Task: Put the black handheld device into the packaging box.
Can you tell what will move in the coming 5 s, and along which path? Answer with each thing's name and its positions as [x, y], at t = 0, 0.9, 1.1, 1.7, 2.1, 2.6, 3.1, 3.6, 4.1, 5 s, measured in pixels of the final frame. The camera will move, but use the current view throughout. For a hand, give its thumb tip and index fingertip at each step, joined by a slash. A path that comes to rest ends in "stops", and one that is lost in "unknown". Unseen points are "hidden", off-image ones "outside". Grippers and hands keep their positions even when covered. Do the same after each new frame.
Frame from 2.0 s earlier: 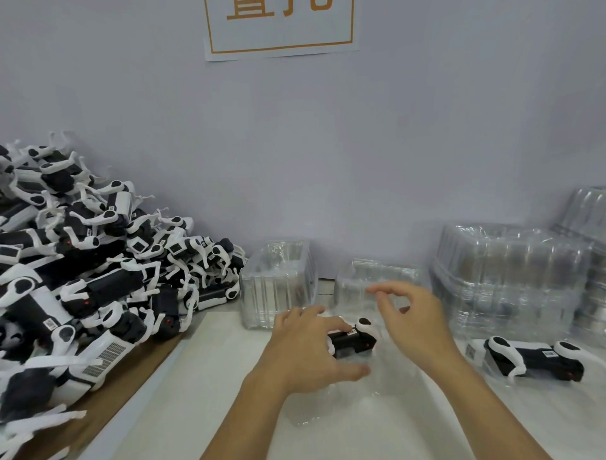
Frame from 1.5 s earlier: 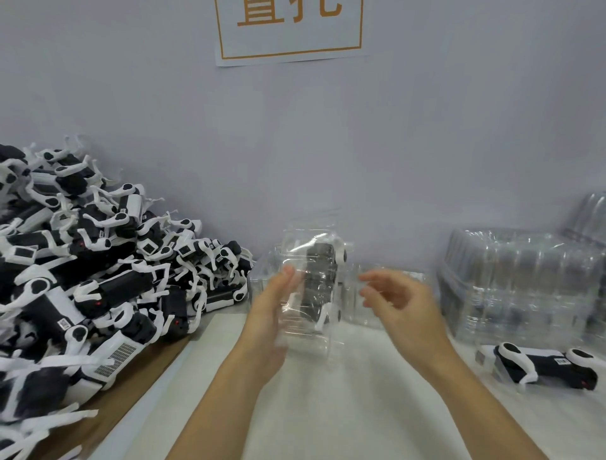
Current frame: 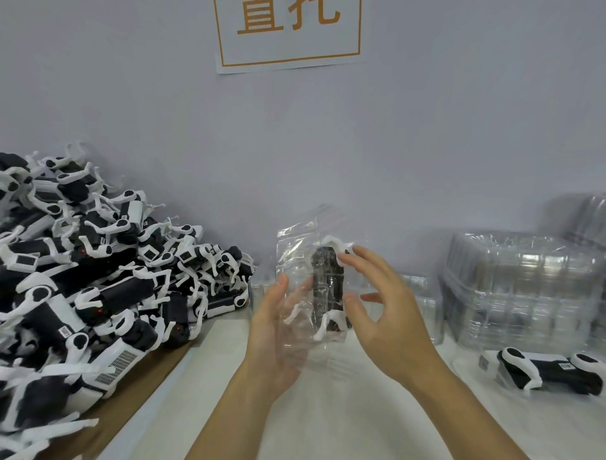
black and white robot dog toy: [327, 287] [334, 289] [341, 291] [360, 304] [358, 295] [329, 262] [310, 257] [316, 260] [384, 310] [497, 275]
clear plastic packaging tray: [314, 289] [331, 295] [348, 301] [374, 312] [376, 304] [337, 276] [305, 265] [309, 267] [408, 304] [531, 296]
left hand: [296, 277]/[327, 285] [319, 277]/[332, 277] [347, 308]/[336, 280] [386, 364]/[367, 293] [383, 356]/[361, 293] [325, 275]/[315, 269] [258, 261]/[304, 261] [272, 259]/[306, 271] [402, 349]/[367, 309] [461, 378]/[388, 245]
right hand: [347, 294]/[337, 253] [373, 271]/[358, 260] [410, 256]/[393, 262] [379, 291]/[403, 270] [381, 287]/[406, 256] [405, 266]/[382, 267] [338, 300]/[333, 292] [350, 289]/[337, 289] [442, 243]/[421, 256] [510, 255]/[492, 265]

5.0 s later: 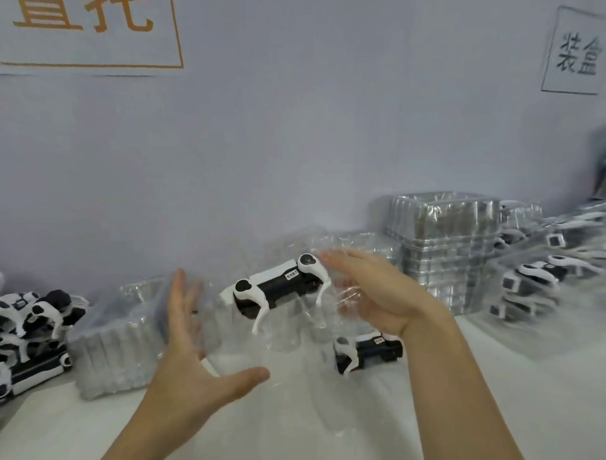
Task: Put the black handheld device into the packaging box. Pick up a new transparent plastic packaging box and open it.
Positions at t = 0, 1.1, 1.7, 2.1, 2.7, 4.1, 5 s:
black and white robot dog toy: [277, 287] [267, 363] [336, 352] stops
clear plastic packaging tray: [279, 308] [271, 390] [338, 383] stops
short stack of clear plastic trays: [251, 327] [251, 327] [251, 327] [251, 327] [253, 314] [207, 312] [212, 308]
left hand: [275, 388]/[197, 270] [229, 430]/[227, 356] [195, 403]/[193, 356] [181, 381]/[194, 365] [243, 325]/[240, 290] [242, 318]/[194, 317] [227, 313]/[191, 310]
right hand: [317, 259]/[311, 269] [323, 254]/[321, 255] [195, 351]/[190, 339] [260, 353]/[255, 346] [282, 317]/[270, 316] [228, 309]/[212, 319] [223, 310]/[214, 324]

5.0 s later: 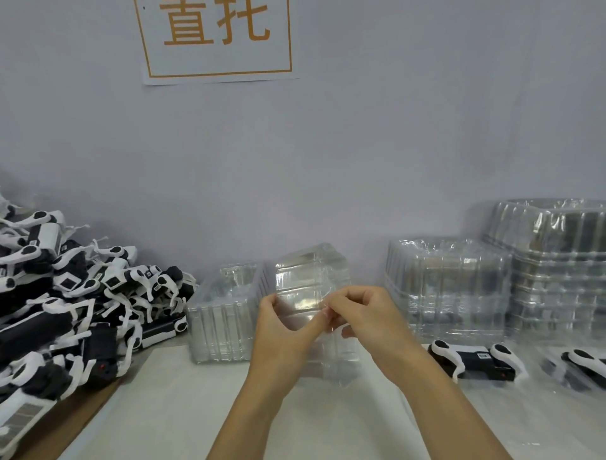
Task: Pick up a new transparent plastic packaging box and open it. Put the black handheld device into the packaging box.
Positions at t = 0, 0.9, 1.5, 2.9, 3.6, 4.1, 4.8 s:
short stack of clear plastic trays: [314, 299] [329, 295] [327, 315] stops
clear plastic packaging tray: hidden [460, 196] [399, 219] hidden hidden [219, 402] [219, 402]
black and white robot dog toy: [31, 335] [31, 335] [31, 335] [31, 335] [31, 335] [15, 333] [77, 424]
left hand: [331, 305]/[296, 298] [349, 337]/[323, 281] [345, 357]/[344, 353] unknown
right hand: [325, 301]/[318, 314] [527, 206]/[512, 198] [467, 224]/[456, 218] unknown

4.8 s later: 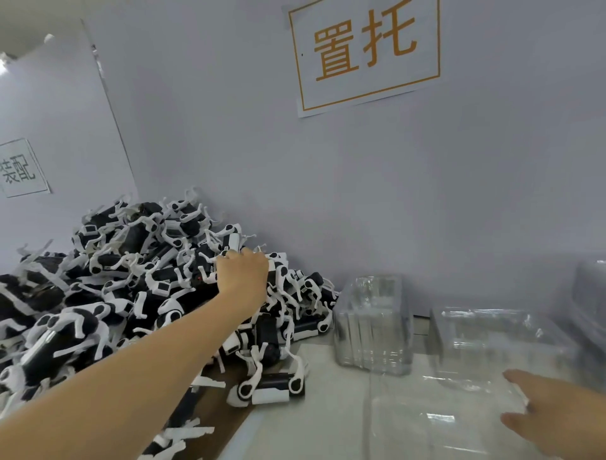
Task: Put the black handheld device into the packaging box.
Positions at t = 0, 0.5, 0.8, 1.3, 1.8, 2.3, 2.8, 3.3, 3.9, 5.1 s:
clear plastic packaging tray: [445, 417] [445, 417] [445, 417] [445, 417] [445, 417] [445, 417] [445, 417] [420, 441] [425, 440] [427, 443]
black and white robot dog toy: [241, 258] [311, 247] [373, 298] [414, 309] [421, 325] [430, 319] [440, 335] [428, 374] [425, 391] [427, 393]
left hand: [249, 281]/[250, 257] [331, 243]/[319, 247] [379, 281]/[373, 281] [421, 310]/[403, 289] [392, 296]/[394, 301] [416, 295]/[408, 295] [368, 350]/[377, 341] [373, 364]/[388, 360] [384, 356]/[393, 370] [385, 360]/[389, 366]
right hand: [474, 377]/[489, 343] [468, 373]/[478, 347] [445, 348]/[439, 306] [419, 334]/[420, 304] [433, 348]/[421, 315] [432, 335]/[423, 305] [445, 351]/[433, 336] [437, 386]/[428, 379] [436, 407]/[419, 387] [433, 406]/[413, 383]

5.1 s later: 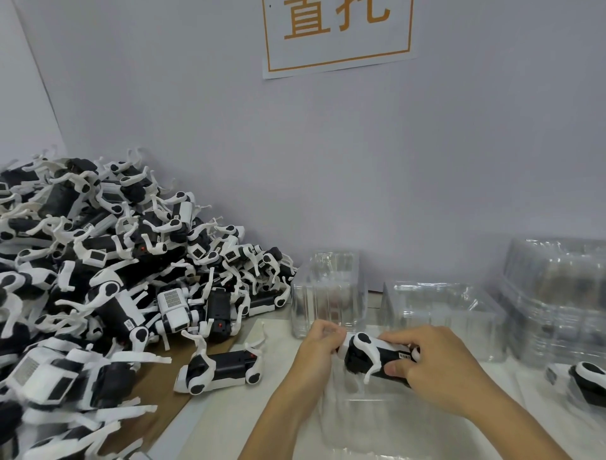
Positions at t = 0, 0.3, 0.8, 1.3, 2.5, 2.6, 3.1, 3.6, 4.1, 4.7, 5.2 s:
clear plastic packaging tray: [383, 398] [383, 398] [386, 397] [387, 398] [397, 402] [401, 402] [406, 399] [403, 397] [400, 395] stops
black and white robot dog toy: [379, 358] [378, 361] [379, 364] [374, 365] [373, 371] [374, 371] [389, 370] [389, 367] [388, 365] [378, 368] [381, 366]
left hand: [341, 330]/[344, 335] [342, 343]/[345, 333] [335, 352]/[345, 332] [336, 351]/[344, 333] [354, 337]/[352, 329] [358, 338]/[352, 329] [356, 342]/[350, 329] [364, 341]/[353, 330] [361, 337]/[349, 326] [348, 326]/[352, 330] [346, 335]/[350, 330]
right hand: [383, 370]/[367, 349] [382, 369]/[376, 362] [380, 372]/[369, 343] [348, 359]/[362, 363] [365, 348]/[357, 368] [367, 345]/[352, 359] [407, 359]/[417, 348] [416, 351]/[426, 354] [420, 348]/[436, 353] [354, 349]/[343, 345] [390, 344]/[365, 334]

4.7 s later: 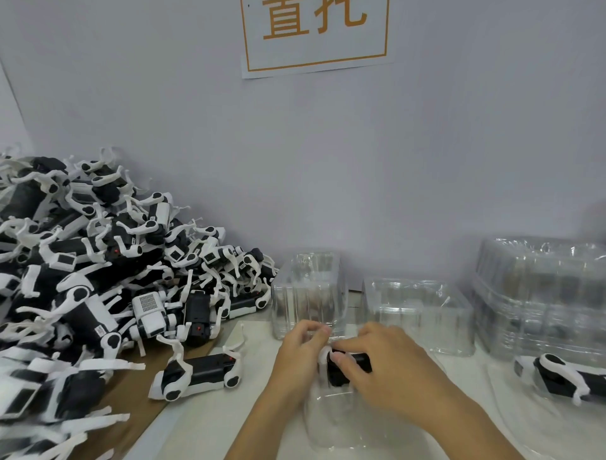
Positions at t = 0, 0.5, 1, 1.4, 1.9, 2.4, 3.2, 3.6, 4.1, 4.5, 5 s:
left hand: [328, 326]/[332, 330] [325, 335]/[329, 330] [326, 335]/[331, 327] [324, 335]/[330, 328] [323, 334]/[331, 329] [322, 335]/[330, 329] stops
right hand: [332, 348]/[321, 345] [368, 343]/[343, 333] [397, 350]/[382, 345] [391, 341]/[373, 336] [337, 353]/[330, 333] [370, 349]/[346, 343] [412, 342]/[392, 364] [394, 362]/[385, 381] [384, 356]/[364, 370] [371, 362]/[335, 377] [381, 360]/[351, 370]

